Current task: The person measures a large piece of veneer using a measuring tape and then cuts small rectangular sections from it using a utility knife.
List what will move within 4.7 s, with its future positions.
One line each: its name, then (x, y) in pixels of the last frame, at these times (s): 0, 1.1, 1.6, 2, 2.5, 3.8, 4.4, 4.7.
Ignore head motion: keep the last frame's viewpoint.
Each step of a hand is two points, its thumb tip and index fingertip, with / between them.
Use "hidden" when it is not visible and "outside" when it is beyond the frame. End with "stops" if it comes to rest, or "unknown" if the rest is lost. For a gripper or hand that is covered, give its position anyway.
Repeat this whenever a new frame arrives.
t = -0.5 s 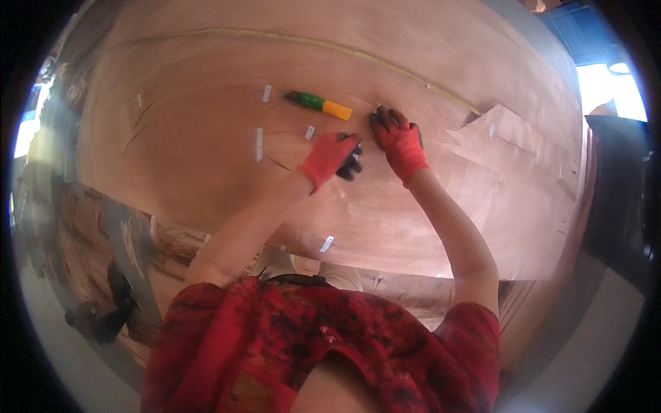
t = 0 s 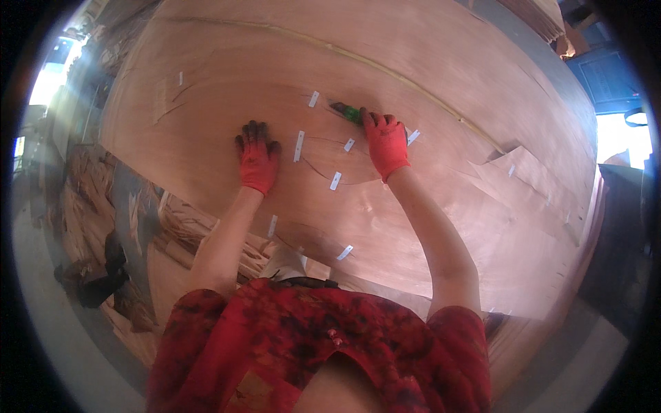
green and yellow utility knife: (358, 116) (404, 221) (408, 220) (412, 220) (384, 175) (176, 111) (169, 117) (169, 115)
left hand: (275, 144)/(261, 123) (291, 142)/(273, 123) (229, 141)/(215, 124) (213, 157)/(202, 141) (205, 283)/(207, 286) (123, 203)/(120, 199) (134, 86)/(132, 76) (134, 86)/(133, 77)
right hand: (371, 130)/(366, 111) (411, 239)/(419, 215) (421, 239)/(426, 213) (423, 238)/(428, 212) (374, 186)/(382, 167) (188, 116)/(188, 95) (181, 126)/(181, 104) (180, 126)/(182, 103)

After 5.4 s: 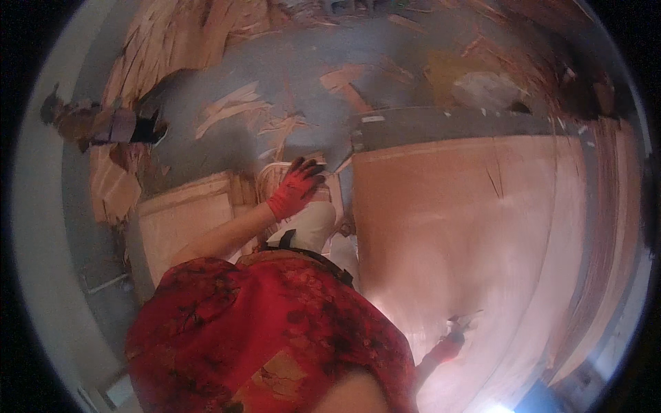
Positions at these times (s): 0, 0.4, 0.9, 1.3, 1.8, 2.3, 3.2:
green and yellow utility knife: (458, 330) (487, 295) (430, 139) (326, 100) (330, 73) (352, 94) (345, 114)
small veneer scrap: (467, 316) (486, 280) (429, 145) (318, 111) (325, 71) (348, 91) (366, 103)
left hand: (313, 189)/(321, 178) (242, 207)/(240, 207) (231, 165)/(234, 169) (217, 139)/(220, 142) (210, 121)/(213, 125) (225, 88)/(225, 92) (225, 89)/(224, 95)
right hand: (454, 332)/(458, 329) (478, 287)/(488, 288) (416, 144)/(428, 139) (318, 101)/(332, 99) (327, 78)/(337, 71) (349, 97)/(357, 94) (341, 109)/(346, 114)

